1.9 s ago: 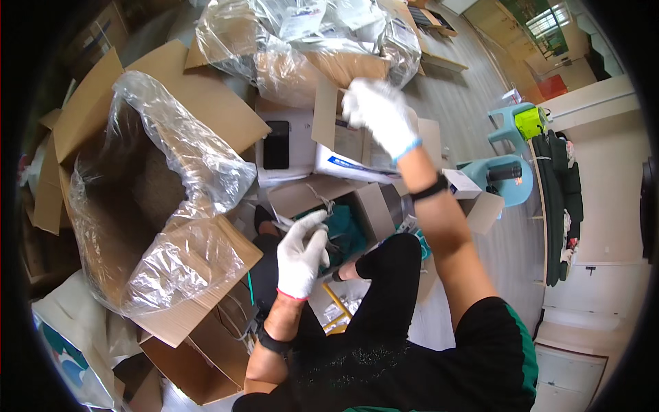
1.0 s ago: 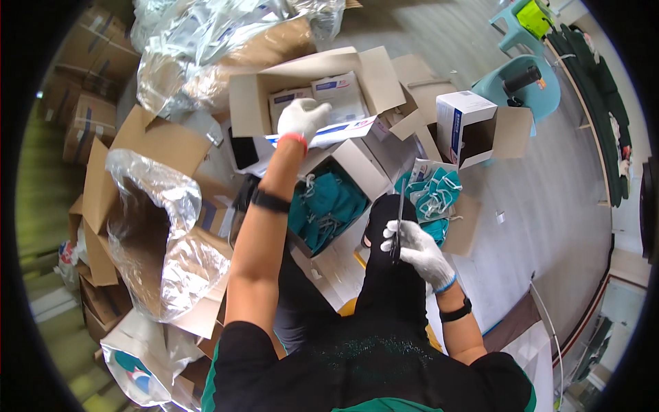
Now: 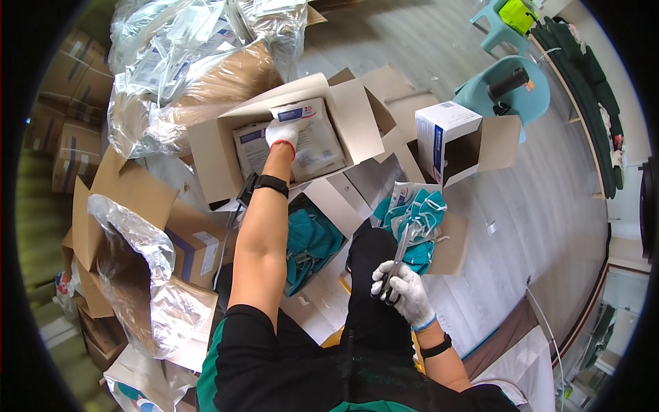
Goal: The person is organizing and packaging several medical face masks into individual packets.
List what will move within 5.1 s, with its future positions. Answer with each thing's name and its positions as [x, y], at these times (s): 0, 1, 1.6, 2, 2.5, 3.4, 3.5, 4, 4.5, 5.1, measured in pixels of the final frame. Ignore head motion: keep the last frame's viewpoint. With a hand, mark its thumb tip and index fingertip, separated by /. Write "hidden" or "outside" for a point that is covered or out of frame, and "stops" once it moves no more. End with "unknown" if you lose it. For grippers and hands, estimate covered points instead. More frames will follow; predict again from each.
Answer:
black-handled scissors: [396, 264] [300, 301] [323, 338] [397, 307] [335, 299] hidden hidden hidden hidden [359, 351]
stack of white mask packets: [308, 138] [278, 312] [271, 353] [324, 316] [264, 339] [275, 349] [272, 352] [271, 355] [283, 348] [280, 344]
left hand: [308, 118]/[296, 116] [283, 381]/[258, 384] [225, 371]/[196, 353] [193, 322]/[209, 307] [265, 399]/[219, 341] [267, 368]/[247, 361] [267, 369]/[247, 361] [250, 374]/[241, 366] [287, 361]/[271, 344] [279, 356]/[270, 345]
right hand: [394, 280]/[383, 269] [297, 314]/[293, 308] [297, 348]/[291, 342] [362, 315]/[355, 310] [301, 309]/[299, 297] [300, 334]/[291, 321] [297, 338]/[288, 326] [298, 335]/[289, 327] [303, 339]/[294, 340] [372, 359]/[357, 346]

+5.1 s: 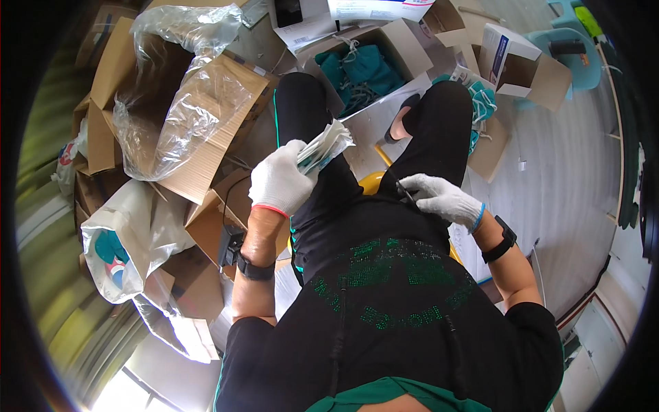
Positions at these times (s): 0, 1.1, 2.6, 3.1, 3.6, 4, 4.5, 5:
black-handled scissors: [403, 191] [384, 154] [368, 186] [362, 179] [356, 186] [351, 180] [383, 103] [370, 79]
stack of white mask packets: [320, 150] [325, 156] [313, 174] [312, 173] [312, 165] [310, 160] [290, 155] [301, 162]
left hand: [314, 166]/[307, 151] [324, 170]/[316, 156] [333, 170]/[328, 167] [333, 174]/[331, 170] [326, 175]/[328, 165] [324, 174]/[326, 165] [284, 150]/[281, 144] [295, 157]/[291, 151]
right hand: [416, 203]/[401, 185] [388, 181]/[384, 150] [368, 199]/[377, 208] [365, 178]/[362, 192] [354, 205]/[359, 197] [351, 202]/[356, 194] [388, 128]/[403, 102] [385, 94]/[385, 93]

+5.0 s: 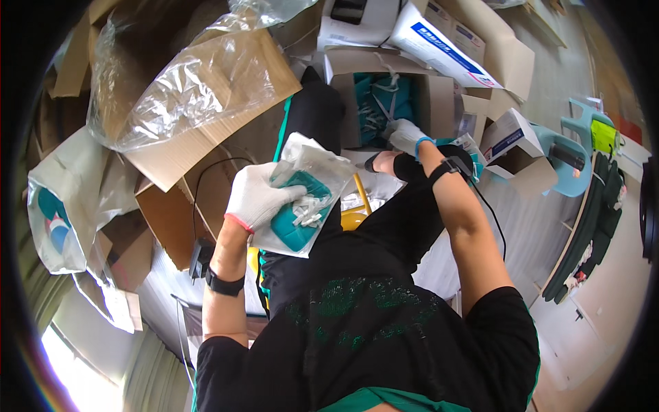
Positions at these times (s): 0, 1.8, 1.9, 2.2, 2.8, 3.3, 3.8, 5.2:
stack of white mask packets: [303, 197] [306, 221] [307, 218] [303, 212] [319, 236] [312, 223] [327, 223] [398, 129]
left hand: [299, 191]/[294, 177] [339, 189]/[326, 188] [338, 196]/[329, 193] [337, 228]/[328, 232] [328, 213]/[316, 203] [345, 235]/[340, 234] [345, 255]/[333, 238] [376, 112]/[385, 118]
right hand: [393, 135]/[392, 132] [334, 156]/[331, 149] [335, 156]/[331, 154] [346, 163]/[348, 157] [339, 192]/[327, 174] [346, 175]/[350, 166] [366, 164]/[358, 160] [416, 139]/[422, 125]

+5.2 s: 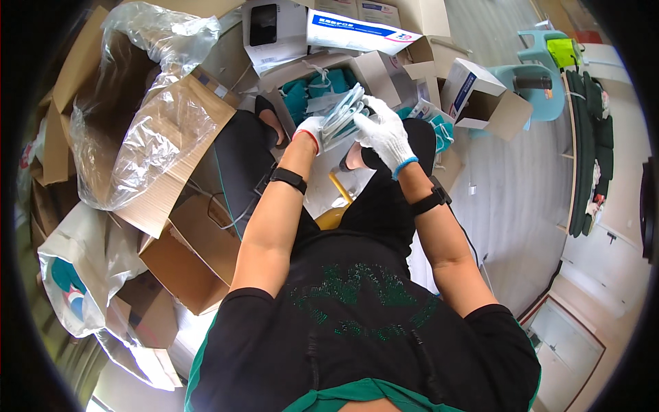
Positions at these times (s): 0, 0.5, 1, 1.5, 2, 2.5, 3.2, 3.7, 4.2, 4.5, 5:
stack of white mask packets: [341, 116] [327, 110] [330, 111] [324, 101] [329, 96] [343, 92] [330, 88] [338, 102] [354, 109] [355, 109] [374, 105]
left hand: [321, 112]/[331, 114] [315, 127]/[307, 105] [317, 139]/[312, 108] [322, 122]/[319, 114] [327, 112]/[320, 98] [336, 95]/[340, 89] [315, 112]/[302, 96] [302, 117]/[288, 106] [298, 107]/[293, 103] [324, 105]/[324, 105] [338, 110]/[339, 109]
right hand: [349, 115]/[353, 101] [348, 114]/[352, 98] [348, 129]/[342, 94] [337, 118]/[325, 101] [356, 101]/[336, 81] [356, 103]/[345, 83] [358, 97]/[360, 93] [372, 95]/[373, 90] [398, 104]/[395, 99] [406, 108]/[404, 103] [420, 111]/[417, 107]

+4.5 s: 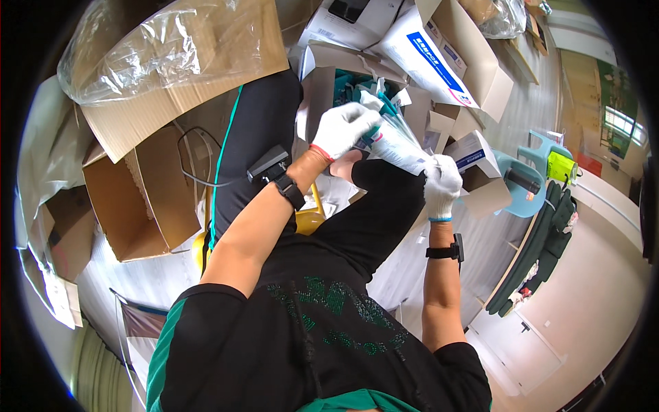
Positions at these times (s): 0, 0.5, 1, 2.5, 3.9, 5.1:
stack of white mask packets: [393, 139] [407, 144] [424, 148] [424, 176] [429, 186] [426, 178]
teal face mask: hidden [389, 135] [386, 88] hidden hidden hidden
left hand: [372, 119]/[369, 118] [380, 132]/[381, 130] [357, 85]/[358, 83] [405, 132]/[415, 117] [407, 165]/[411, 167] [400, 159]/[408, 157]
right hand: [433, 164]/[433, 159] [442, 173]/[442, 169] [451, 190]/[452, 189] [453, 209]/[456, 206] [452, 222]/[455, 222] [449, 215]/[454, 215]

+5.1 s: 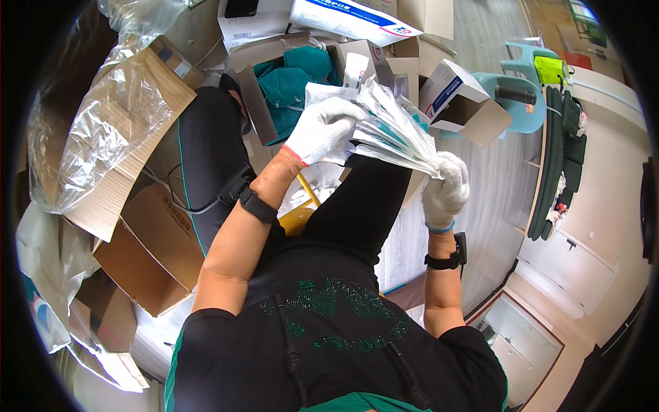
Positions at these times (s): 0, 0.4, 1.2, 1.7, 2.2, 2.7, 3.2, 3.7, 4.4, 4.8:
stack of white mask packets: [390, 132] [388, 134] [404, 137] [404, 137] [399, 137] [391, 142] [391, 131] [444, 118] [413, 36] outside
teal face mask: hidden hidden hidden hidden hidden hidden [386, 160] [319, 70] [294, 62] [294, 62]
left hand: [354, 123]/[362, 118] [363, 134]/[374, 121] [350, 113]/[349, 110] [351, 153]/[354, 149] [356, 154]/[359, 146] [349, 153]/[361, 143] [355, 165]/[375, 149] [300, 83]/[296, 79] [404, 69]/[393, 44] [348, 12]/[343, 6]
right hand: [435, 163]/[438, 160] [434, 163]/[434, 159] [448, 173]/[451, 172] [443, 177]/[450, 174] [443, 173]/[448, 172] [437, 174]/[437, 171] [439, 168]/[440, 165] [470, 155]/[469, 153] [455, 91]/[455, 90] [432, 23]/[437, 15]

